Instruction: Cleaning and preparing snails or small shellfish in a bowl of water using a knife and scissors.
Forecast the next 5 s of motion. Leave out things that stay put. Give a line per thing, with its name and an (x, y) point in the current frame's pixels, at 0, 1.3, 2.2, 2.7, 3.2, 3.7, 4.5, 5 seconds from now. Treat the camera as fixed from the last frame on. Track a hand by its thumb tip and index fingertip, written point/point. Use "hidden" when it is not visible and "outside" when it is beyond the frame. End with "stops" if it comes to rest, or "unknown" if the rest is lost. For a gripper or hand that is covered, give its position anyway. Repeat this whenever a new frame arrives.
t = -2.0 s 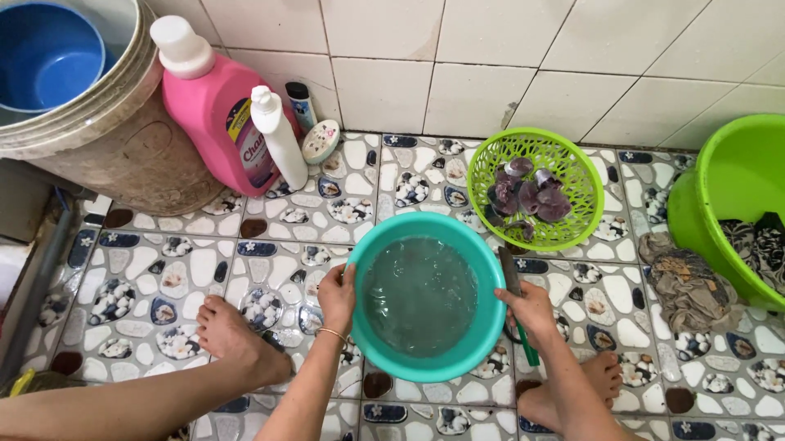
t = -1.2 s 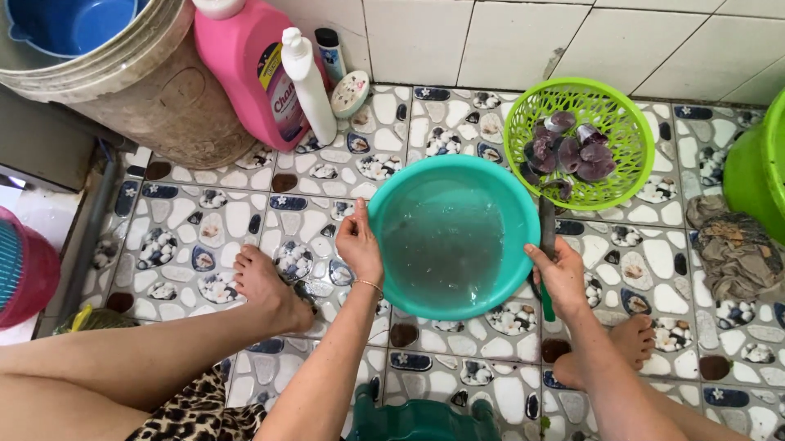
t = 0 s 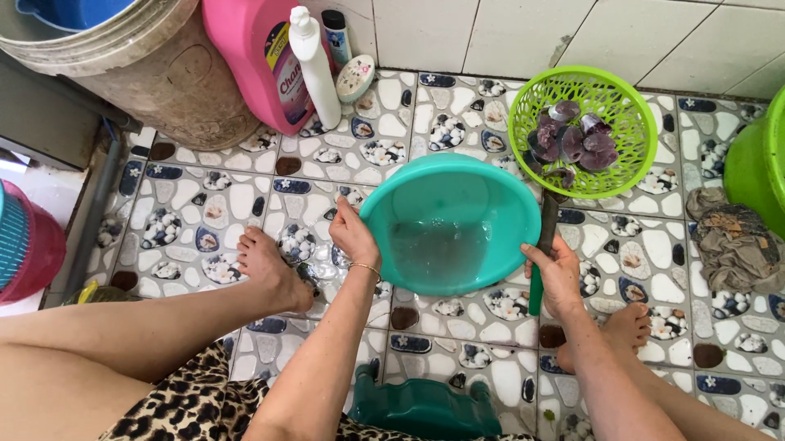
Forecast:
teal plastic basin: (449, 224) (454, 215) (456, 209) (458, 226) (449, 217) (490, 192) (522, 91) (582, 20)
green-handled knife: (542, 252) (543, 260) (547, 255) (551, 269) (556, 283) (560, 298) (663, 153) outside
left hand: (339, 197)/(361, 220) (339, 196)/(357, 225) (336, 191)/(355, 219) (422, 229)/(425, 215) (437, 263)/(453, 249) (421, 330)/(413, 324) outside unknown
right hand: (523, 248)/(527, 245) (522, 258)/(529, 244) (525, 255)/(531, 242) (524, 243)/(527, 248) (521, 232)/(523, 242) (555, 225)/(557, 237) (624, 88)/(617, 106) (741, 2)/(735, 23)

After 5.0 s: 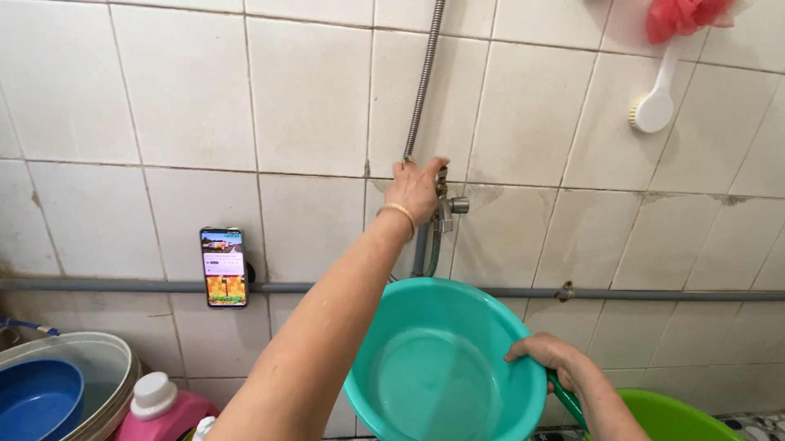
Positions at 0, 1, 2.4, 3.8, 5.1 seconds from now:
teal plastic basin: (442, 365) (446, 407) (422, 440) (363, 440) outside
green-handled knife: (558, 390) outside (497, 425) outside outside
metal tap handle: (442, 175) (457, 167) hidden hidden hidden
left hand: (429, 190)/(445, 158) (437, 388)/(444, 392) outside/(359, 436) outside outside
right hand: (510, 355)/(516, 363) (508, 409)/(513, 418) (485, 412)/(478, 416) outside outside

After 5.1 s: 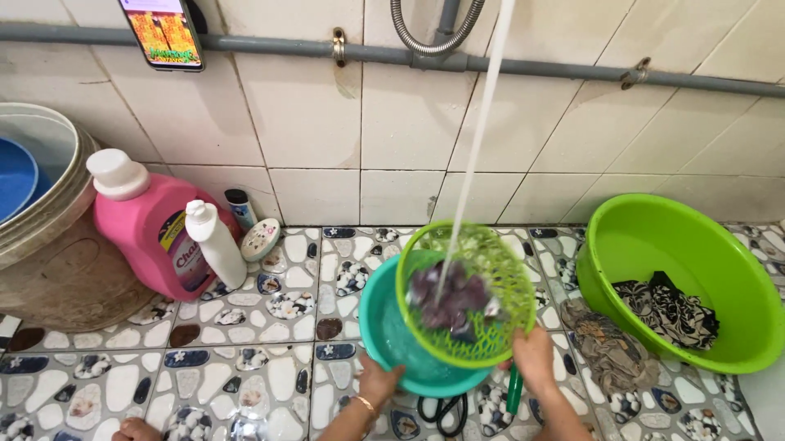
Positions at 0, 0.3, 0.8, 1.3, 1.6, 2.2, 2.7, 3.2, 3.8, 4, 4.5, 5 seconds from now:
teal plastic basin: (420, 333) (420, 347) (436, 350) stops
lime green plastic colander: (465, 294) (445, 303) (449, 313) (475, 305) (436, 321) (437, 292) (418, 279) (482, 319) (424, 271) (457, 264) (487, 325) (409, 308)
green-handled knife: (516, 375) (525, 375) (540, 376) (555, 377) (523, 383) (498, 276) (510, 300) (557, 300) (557, 318) (574, 315) (614, 309) (594, 313)
pile of purple shellfish: (450, 298) (433, 331) (435, 375) stops
left hand: (407, 371)/(378, 357) (399, 345)/(373, 312) (395, 337)/(379, 321) (409, 318)/(389, 309) (381, 342)/(379, 333) (388, 314)/(400, 307) (371, 302)/(380, 296) (420, 338)/(431, 334) (372, 299)/(376, 289) (404, 291)/(408, 283) (417, 339)/(425, 339) (347, 330)/(355, 329)
right hand: (517, 325)/(509, 328) (499, 335)/(506, 309) (514, 332)/(521, 299) (538, 335)/(536, 345) (496, 350)/(494, 358) (499, 283)/(501, 266) (491, 292)/(480, 265) (537, 294)/(521, 269) (539, 310)/(523, 283) (553, 298)/(542, 277) (591, 297)/(583, 269) (575, 302)/(566, 273)

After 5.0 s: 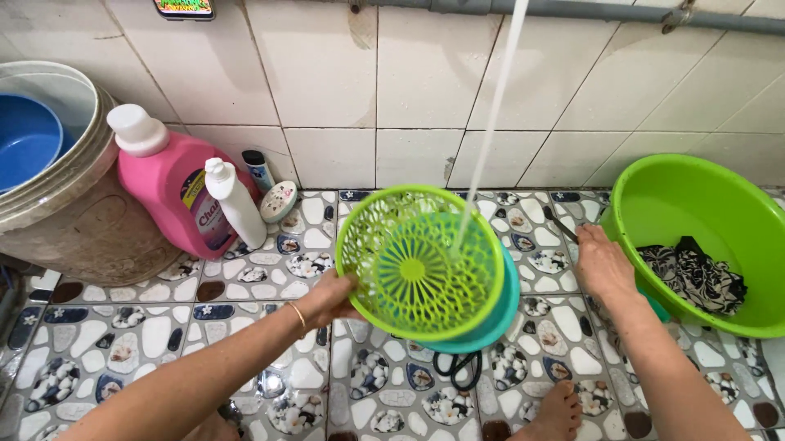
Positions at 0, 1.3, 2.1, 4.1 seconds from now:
lime green plastic colander: (420, 262) (483, 255) (452, 216) (498, 164)
green-handled knife: (607, 267) (642, 259) (512, 278) outside
left hand: (359, 281)/(367, 282) (422, 286)/(434, 280) (399, 258)/(404, 248) (425, 192)/(431, 185)
right hand: (588, 257)/(580, 228) (594, 229)/(598, 205) (483, 289)/(459, 260) outside

